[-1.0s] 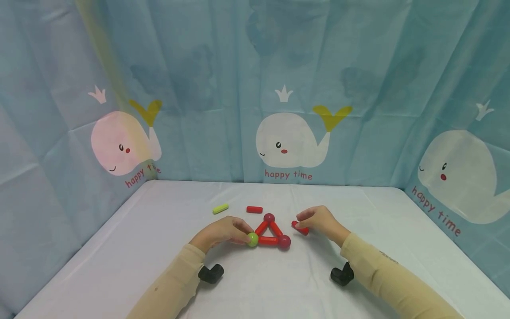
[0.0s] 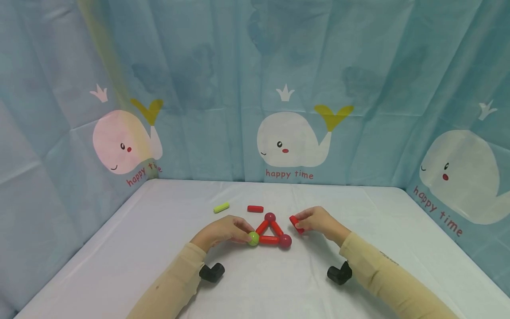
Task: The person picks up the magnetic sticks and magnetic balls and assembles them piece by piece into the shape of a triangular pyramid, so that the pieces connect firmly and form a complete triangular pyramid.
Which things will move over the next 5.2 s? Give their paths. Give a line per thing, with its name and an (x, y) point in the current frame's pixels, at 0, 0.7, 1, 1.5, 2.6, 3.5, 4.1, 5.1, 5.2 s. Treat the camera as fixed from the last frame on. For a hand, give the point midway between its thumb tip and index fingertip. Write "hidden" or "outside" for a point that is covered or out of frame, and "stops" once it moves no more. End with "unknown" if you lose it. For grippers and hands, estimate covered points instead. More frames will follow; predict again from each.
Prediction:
red magnetic stick: (297, 224) (284, 221) (279, 222) (271, 225) (262, 225) (262, 227) (264, 228) stops
left hand: (247, 238) (248, 239) (248, 239) (248, 238) (248, 238) (249, 239) (248, 236) (213, 205) (213, 206)
right hand: (291, 224) (279, 219) (274, 220) (266, 223) (258, 226) (282, 234) stops

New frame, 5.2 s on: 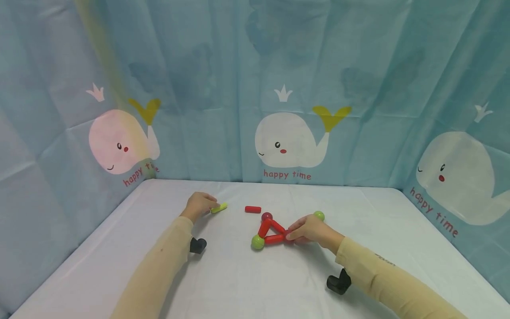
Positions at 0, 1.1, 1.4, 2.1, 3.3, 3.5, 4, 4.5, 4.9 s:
red magnetic stick: (264, 229) (267, 233) (268, 233) (268, 232) (271, 234) stops
lime green magnetic stick: (219, 208) (225, 212) (226, 213) (241, 204) (259, 217) (260, 217) (260, 221) stops
left hand: (210, 207) (216, 216) (215, 216) (232, 207) (252, 219) (253, 221) (254, 223) (254, 227) (250, 228)
right hand: (283, 237) (279, 228) (279, 226) stops

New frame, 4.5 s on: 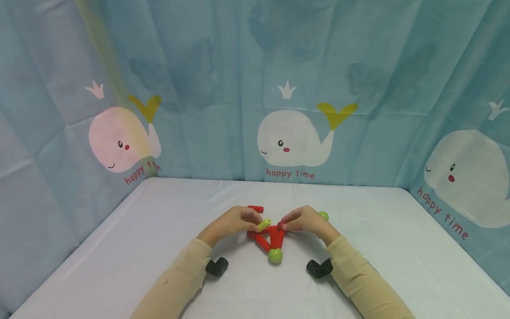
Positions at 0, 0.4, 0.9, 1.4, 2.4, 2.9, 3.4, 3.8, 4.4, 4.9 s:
red magnetic stick: (256, 209) (256, 209) (256, 209) (256, 209) (255, 209) (255, 210) (258, 211) (264, 213) (269, 211) (273, 212)
left hand: (256, 228) (252, 229) (244, 229) stops
right hand: (278, 227) (278, 227) (276, 228) (271, 210) (255, 208) (254, 210) (255, 213) (260, 215) (265, 214) (270, 215)

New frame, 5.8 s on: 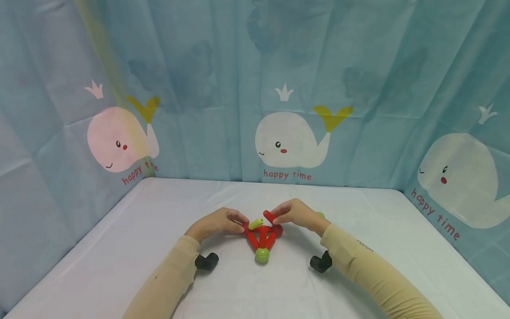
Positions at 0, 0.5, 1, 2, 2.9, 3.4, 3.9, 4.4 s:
red magnetic stick: (262, 238) (262, 238) (259, 236) (260, 235) (259, 225) stops
lime green magnetic stick: (256, 224) (256, 224) (256, 223) (263, 222) (267, 216) stops
left hand: (241, 229) (241, 228) (241, 225) (256, 238) (256, 226) (256, 225) (256, 221) (257, 221)
right hand: (266, 220) (266, 222) (267, 223) (271, 228) (271, 230) (267, 226) stops

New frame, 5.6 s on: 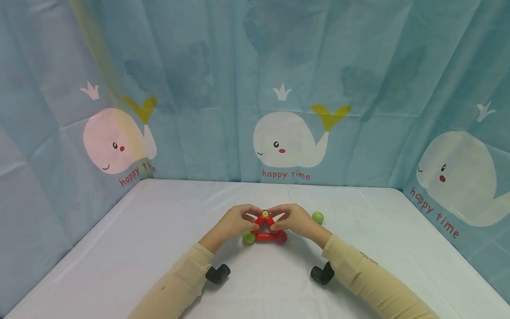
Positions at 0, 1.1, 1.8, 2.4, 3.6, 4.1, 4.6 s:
left hand: (256, 221) (257, 221) (254, 221) (245, 234) stops
right hand: (263, 221) (263, 221) (264, 222) (272, 232) (317, 208) (314, 214) (312, 219)

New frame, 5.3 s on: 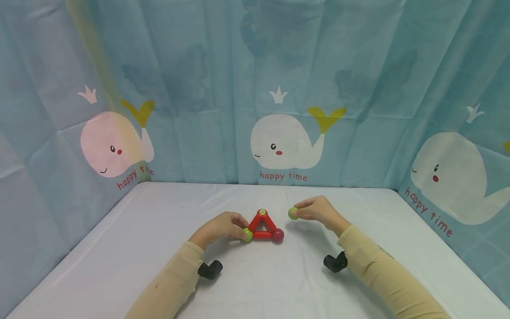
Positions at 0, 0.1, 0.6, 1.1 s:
lime green magnetic ball: (293, 214) (290, 213) (281, 207) (272, 205)
right hand: (289, 212) (286, 211) (276, 206) (266, 203)

